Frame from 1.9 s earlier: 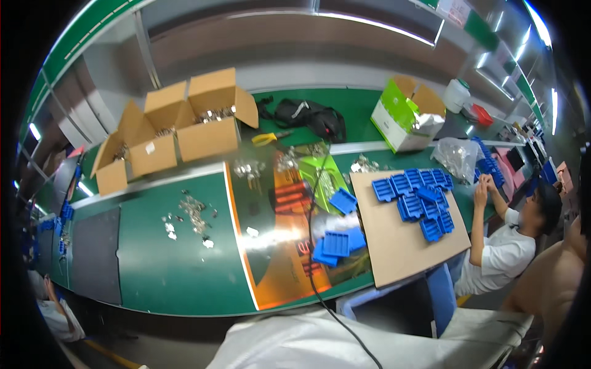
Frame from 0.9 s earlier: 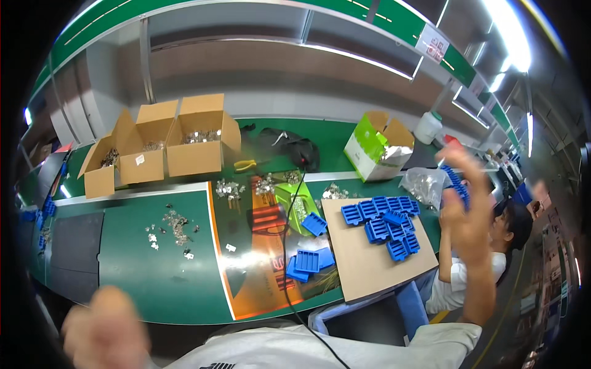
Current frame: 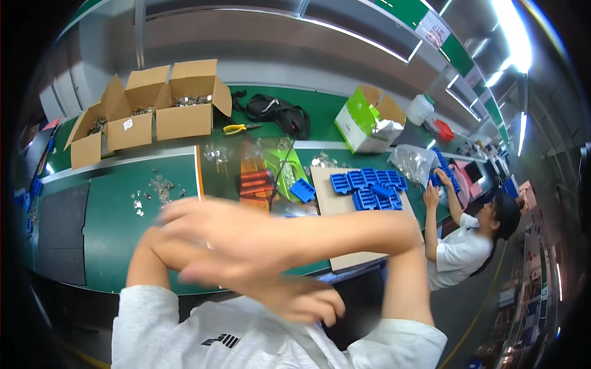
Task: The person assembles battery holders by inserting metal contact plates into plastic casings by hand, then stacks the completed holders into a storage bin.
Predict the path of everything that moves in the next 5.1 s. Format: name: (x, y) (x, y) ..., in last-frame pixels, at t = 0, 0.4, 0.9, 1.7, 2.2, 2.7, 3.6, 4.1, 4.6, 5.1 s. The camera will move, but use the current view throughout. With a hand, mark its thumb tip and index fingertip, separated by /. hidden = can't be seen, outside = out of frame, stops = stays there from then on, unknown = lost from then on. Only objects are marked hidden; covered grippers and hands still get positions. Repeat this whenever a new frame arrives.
blue plastic battery holder: (303, 191) (303, 191) (303, 191) (303, 191) (307, 187) (323, 179) (258, 194) (252, 195) (265, 200) (298, 188)
left hand: (315, 320)/(327, 322) (232, 245)/(241, 242) (182, 264)/(184, 263) (195, 271)/(197, 271) (178, 255)/(182, 253) (178, 247)/(181, 244) (251, 200)/(253, 201) (248, 198)/(251, 198) (250, 198)/(251, 196) (290, 144)/(290, 141)
right hand: (206, 272)/(183, 237) outside (339, 215)/(340, 209) (353, 205)/(354, 198) (307, 197)/(318, 182) (315, 188)/(334, 177) (274, 203)/(268, 197) (272, 207)/(262, 204) (276, 203)/(263, 200) (310, 190)/(291, 182)

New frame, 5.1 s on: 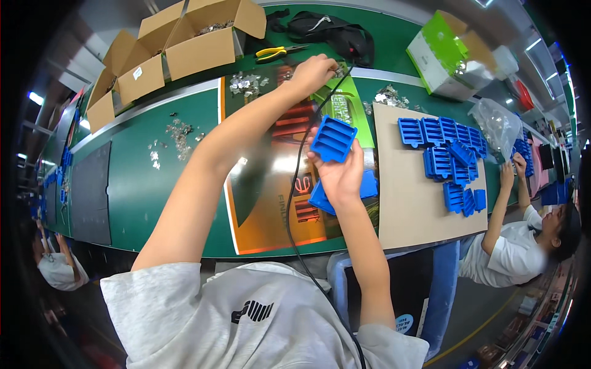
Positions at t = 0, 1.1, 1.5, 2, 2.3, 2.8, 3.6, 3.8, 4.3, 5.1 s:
blue plastic battery holder: (333, 139) (302, 160) (310, 157) (316, 153) (302, 153) (301, 166) (294, 179) (291, 181) (291, 182) (302, 171)
small metal contact plate: hidden (270, 159) (265, 159) (266, 158) (261, 159) (268, 167) (273, 166) (274, 167) (275, 168) (278, 171)
left hand: (333, 71)/(334, 67) (268, 161)/(269, 157) (257, 157)/(259, 151) (267, 161)/(265, 156) (259, 159)/(254, 158) (266, 172)/(267, 166) (271, 168)/(276, 161) (272, 168)/(279, 163) (274, 171)/(279, 166) (275, 176)/(275, 164)
right hand: (357, 137)/(330, 124) (313, 151)/(288, 149) (321, 150)/(297, 145) (314, 154)/(309, 145) (312, 159)/(306, 150) (305, 160)/(284, 160) (301, 167)/(289, 163) (299, 168)/(287, 164) (298, 168)/(285, 168) (308, 164)/(293, 160)

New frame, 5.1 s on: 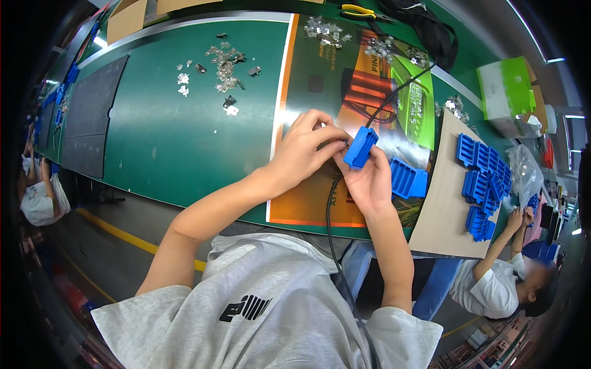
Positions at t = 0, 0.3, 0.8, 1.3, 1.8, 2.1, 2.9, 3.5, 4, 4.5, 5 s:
blue plastic battery holder: (360, 148) (353, 149) (336, 146) (336, 152) (335, 149) (336, 156) (341, 166) (377, 132) (377, 132) (371, 133) (338, 145)
small metal contact plate: (347, 142) (327, 110) (326, 114) (345, 137) (349, 143) hidden hidden hidden hidden hidden hidden
small metal contact plate: hidden hidden hidden hidden hidden hidden hidden hidden hidden (377, 75) (332, 123)
left hand: (338, 145)/(344, 133) (322, 111)/(327, 105) (320, 114)/(324, 109) (333, 137)/(337, 130) (338, 138)/(339, 124) (345, 150)/(349, 138) (344, 164)/(350, 150) (386, 55)/(384, 51) (385, 58)/(381, 53) (377, 70)/(374, 71) (324, 118)/(325, 114)
right hand: (374, 144)/(358, 133) (370, 145)/(348, 134) (355, 144)/(341, 138) (343, 152)/(334, 138) (346, 153)/(339, 137) (355, 152)/(344, 140) (353, 158)/(352, 147) (398, 134)/(383, 123) (398, 132)/(382, 122) (387, 136)/(372, 130) (357, 141)/(342, 137)

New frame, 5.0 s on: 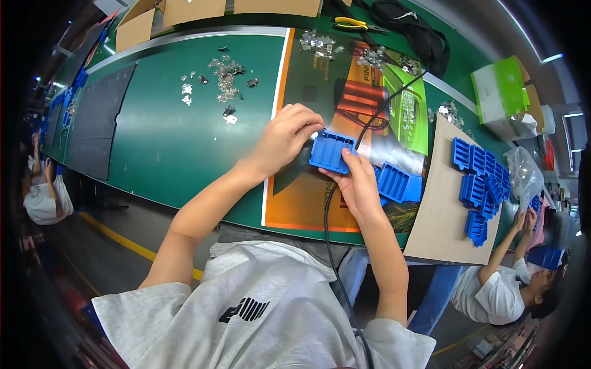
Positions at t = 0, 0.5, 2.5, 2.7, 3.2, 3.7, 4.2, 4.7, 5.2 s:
blue plastic battery holder: (331, 152) (330, 152) (325, 148) (338, 140) (353, 141) (340, 146) (323, 156) (326, 160) (333, 171)
small metal contact plate: (324, 130) (323, 132) hidden hidden hidden (342, 134) (333, 143) hidden hidden
small metal contact plate: hidden hidden hidden hidden hidden (333, 119) (320, 138) hidden hidden
left hand: (317, 125)/(318, 121) (319, 132)/(318, 128) (314, 131)/(317, 133) (317, 118)/(319, 121) (331, 59)/(325, 53) (325, 117)/(326, 113) (315, 137)/(316, 132) (321, 145)/(322, 139) (325, 173)/(328, 161)
right hand: (349, 147)/(335, 144) (347, 148)/(332, 144) (320, 168)/(333, 142) (331, 157)/(343, 140) (356, 143)/(351, 131) (352, 146)/(339, 139) (338, 155)/(325, 148) (332, 162)/(330, 150) (326, 172)/(340, 166)

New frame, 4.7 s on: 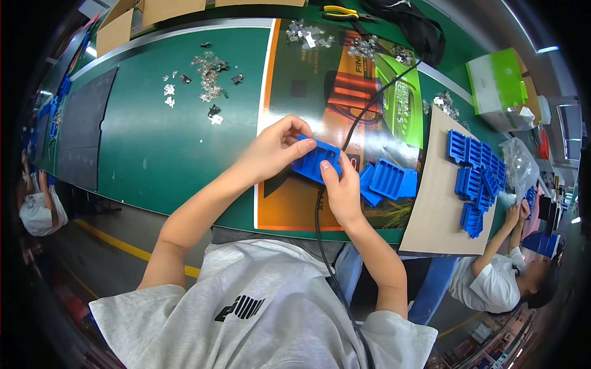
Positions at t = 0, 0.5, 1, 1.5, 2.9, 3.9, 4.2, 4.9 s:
blue plastic battery holder: (317, 161) (326, 174) (314, 171) (331, 157) (486, 158) stops
blue plastic battery holder: (387, 179) (387, 179) (387, 179) (387, 179) (389, 175) (335, 132) (362, 127) (373, 128)
left hand: (311, 144)/(312, 136) (317, 174)/(319, 160) (305, 173)/(310, 132) (300, 141)/(307, 120) (306, 145)/(316, 132) (298, 99)/(301, 96) (383, 57)/(384, 52) (390, 51)/(389, 48)
right hand: (323, 161)/(321, 148) (317, 172)/(332, 165) (310, 176)/(324, 165) (347, 154)/(344, 148) (379, 189)/(399, 155) (341, 130)/(331, 115) (368, 122)/(353, 109) (376, 120)/(361, 109)

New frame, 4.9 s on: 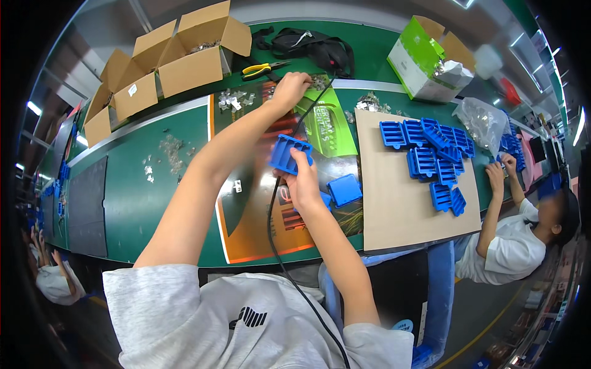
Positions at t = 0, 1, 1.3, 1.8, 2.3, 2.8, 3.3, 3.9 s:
blue plastic battery holder: (291, 155) (288, 156) (287, 156) (256, 177) (240, 193) (239, 193) (245, 204) (259, 186)
small metal contact plate: hidden hidden hidden (248, 153) (246, 178) (251, 181) hidden hidden
left hand: (308, 84)/(307, 82) (289, 88)/(290, 85) (295, 91)/(294, 88) (243, 150)/(248, 150) (241, 178)/(242, 174) (245, 182)/(246, 174) (254, 200)/(253, 186) (245, 154)/(248, 146)
right hand: (295, 147)/(284, 144) (290, 149)/(280, 147) (291, 148)/(282, 146) (280, 158)/(250, 163) (258, 176)/(237, 178) (257, 177)/(239, 180) (263, 189)/(253, 195) (271, 172)/(257, 179)

